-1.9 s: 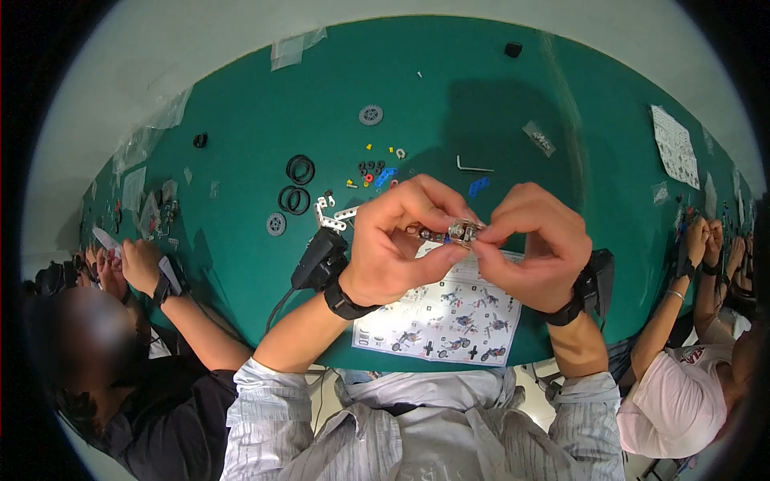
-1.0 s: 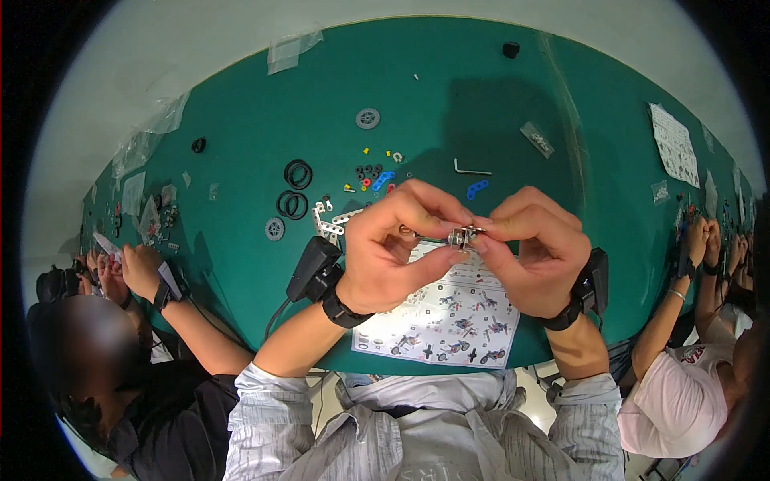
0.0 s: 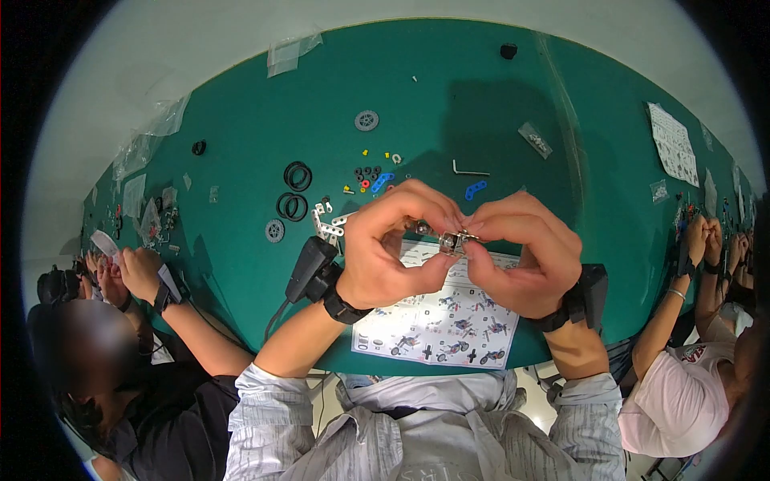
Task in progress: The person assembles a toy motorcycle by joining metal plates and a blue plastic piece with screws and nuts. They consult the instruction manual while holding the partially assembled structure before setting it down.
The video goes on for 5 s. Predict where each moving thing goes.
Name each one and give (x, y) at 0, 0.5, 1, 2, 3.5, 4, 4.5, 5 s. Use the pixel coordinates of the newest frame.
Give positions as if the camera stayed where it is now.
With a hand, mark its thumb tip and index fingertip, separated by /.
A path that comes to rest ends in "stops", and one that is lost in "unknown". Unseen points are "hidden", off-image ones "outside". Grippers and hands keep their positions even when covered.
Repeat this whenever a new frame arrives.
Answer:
metal plate assembly with blue plastic piece: (450, 240) (441, 250) (447, 243) (429, 184) (432, 188) (446, 201) (452, 212) (454, 207)
left hand: (451, 264)/(446, 229) (447, 279)/(447, 244) (451, 270)/(458, 230) (419, 192)/(436, 181) (421, 191)/(422, 173) (440, 219)/(433, 189) (447, 230)/(439, 198) (444, 220)/(438, 192)
right hand: (467, 244)/(478, 229) (463, 253)/(472, 242) (470, 247)/(477, 235) (493, 195)/(496, 182) (511, 175)/(508, 162) (489, 176)/(491, 169) (475, 201)/(472, 203) (472, 199)/(471, 203)

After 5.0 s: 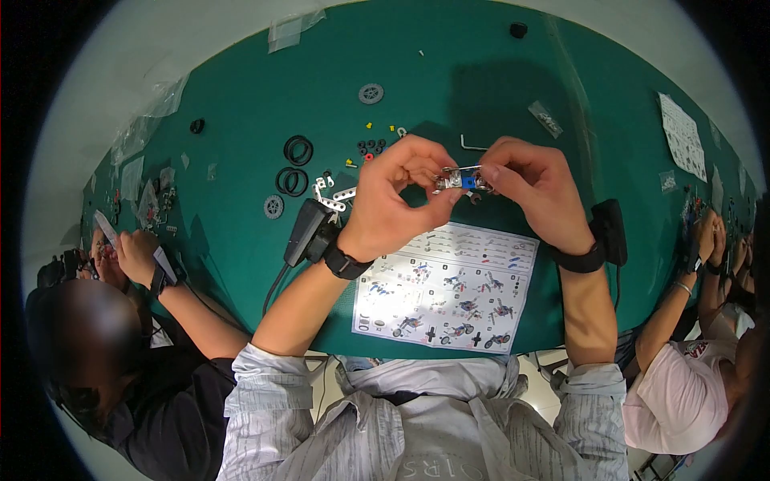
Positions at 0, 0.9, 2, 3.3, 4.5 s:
metal plate assembly with blue plastic piece: (463, 180) (477, 212) (490, 214) (488, 210) (493, 198)
left hand: (452, 194)/(446, 165) (452, 227)/(456, 215) (467, 240)/(472, 216) (460, 230)/(478, 215) (474, 220)/(477, 191)
right hand: (483, 173)/(481, 177) (492, 223)/(493, 195) (503, 225)/(504, 197) (500, 221)/(496, 192) (499, 203)/(487, 177)

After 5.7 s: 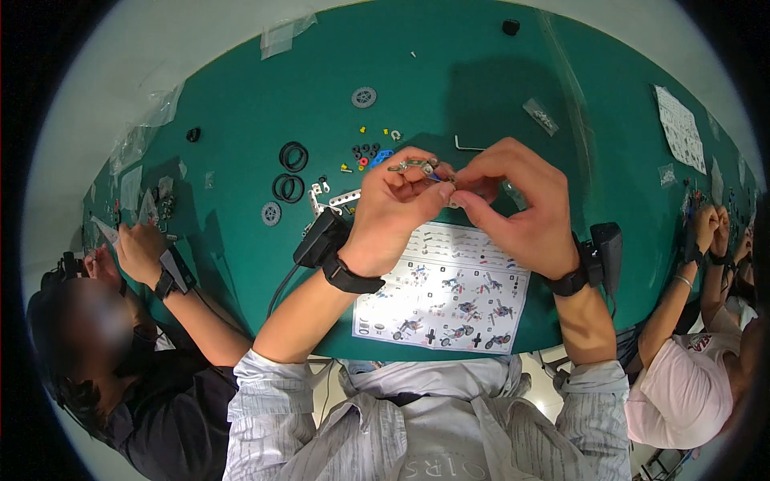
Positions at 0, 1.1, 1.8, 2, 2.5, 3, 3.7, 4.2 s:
metal plate assembly with blue plastic piece: (431, 173) (460, 176) (473, 178) (473, 179) (474, 180) (474, 175) (461, 186) (460, 189)
left hand: (447, 190)/(441, 166) (450, 189)/(454, 153) (449, 188)/(459, 172) (451, 183)/(464, 167) (451, 181)/(469, 169) (459, 191)/(461, 171) (450, 199)/(452, 174) (450, 198)/(455, 177)
right hand: (462, 197)/(468, 178) (489, 173)/(489, 158) (489, 181)/(493, 170) (487, 180)/(493, 168) (488, 184)/(495, 174) (490, 171)/(495, 166) (479, 181)/(478, 175) (475, 183)/(475, 179)

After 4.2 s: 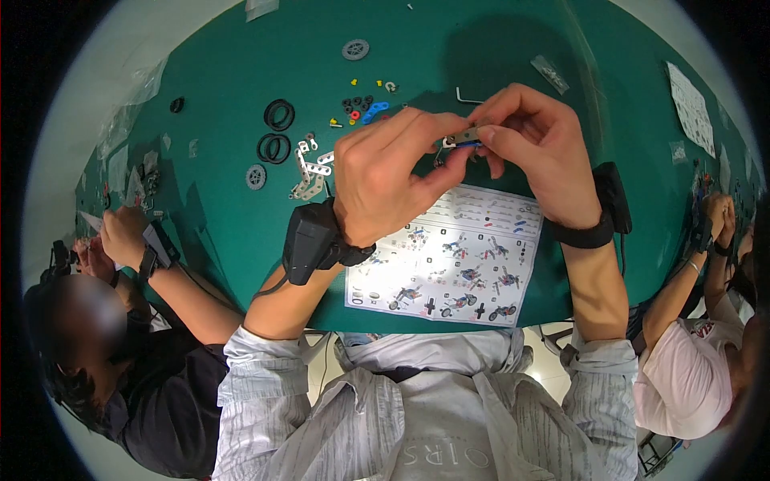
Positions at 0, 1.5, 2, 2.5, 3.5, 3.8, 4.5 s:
metal plate assembly with blue plastic piece: (464, 138) (480, 124) (480, 125) (482, 130) stops
left hand: (452, 150)/(459, 125) (457, 136)/(455, 122) (453, 131)/(459, 119) (456, 131)/(466, 123) (451, 133)/(461, 121) stops
right hand: (482, 132)/(483, 128) (499, 120)/(494, 113) (500, 123)/(497, 118) (502, 130)/(499, 125) (495, 129)/(495, 125) stops

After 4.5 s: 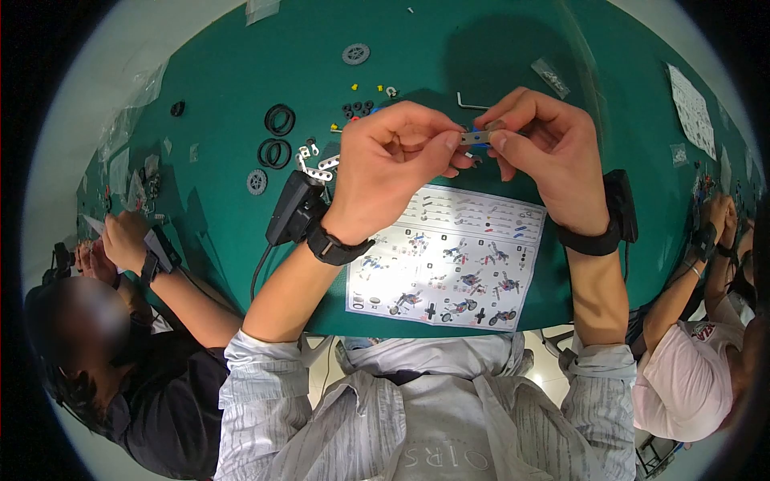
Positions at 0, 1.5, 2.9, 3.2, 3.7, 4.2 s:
metal plate assembly with blue plastic piece: (476, 138) (471, 133) (467, 132) (467, 130) stops
left hand: (449, 139)/(457, 129) (449, 140)/(448, 131) (447, 131)/(438, 121) (442, 129)/(433, 120) (451, 142)/(461, 111) (442, 134)/(446, 106)
right hand: (494, 137)/(494, 133) (488, 139)/(490, 127) (485, 129)/(495, 137) (488, 128)/(497, 136) (493, 122)/(498, 128) (491, 120)/(480, 117)

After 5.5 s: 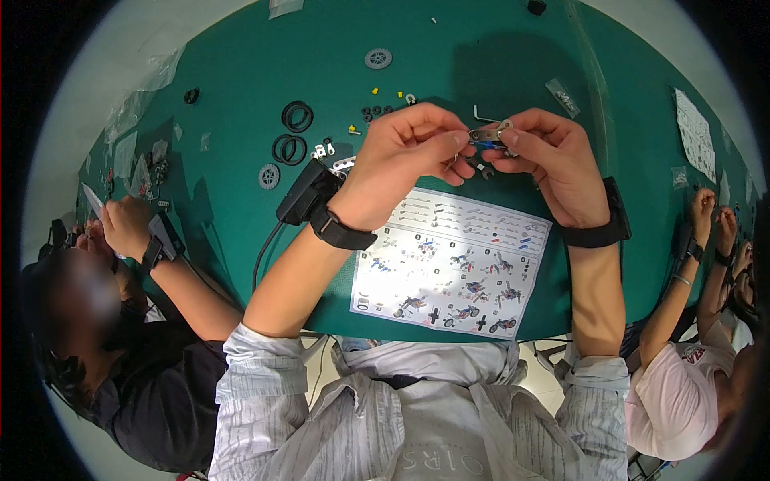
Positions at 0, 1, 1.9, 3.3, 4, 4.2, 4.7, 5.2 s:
left hand: (458, 136)/(467, 133) (460, 139)/(464, 140) (458, 138)/(463, 139) (460, 139)/(461, 139) (399, 98)/(404, 93) (350, 94)/(346, 88) (394, 140)/(385, 126) (393, 145)/(386, 135)

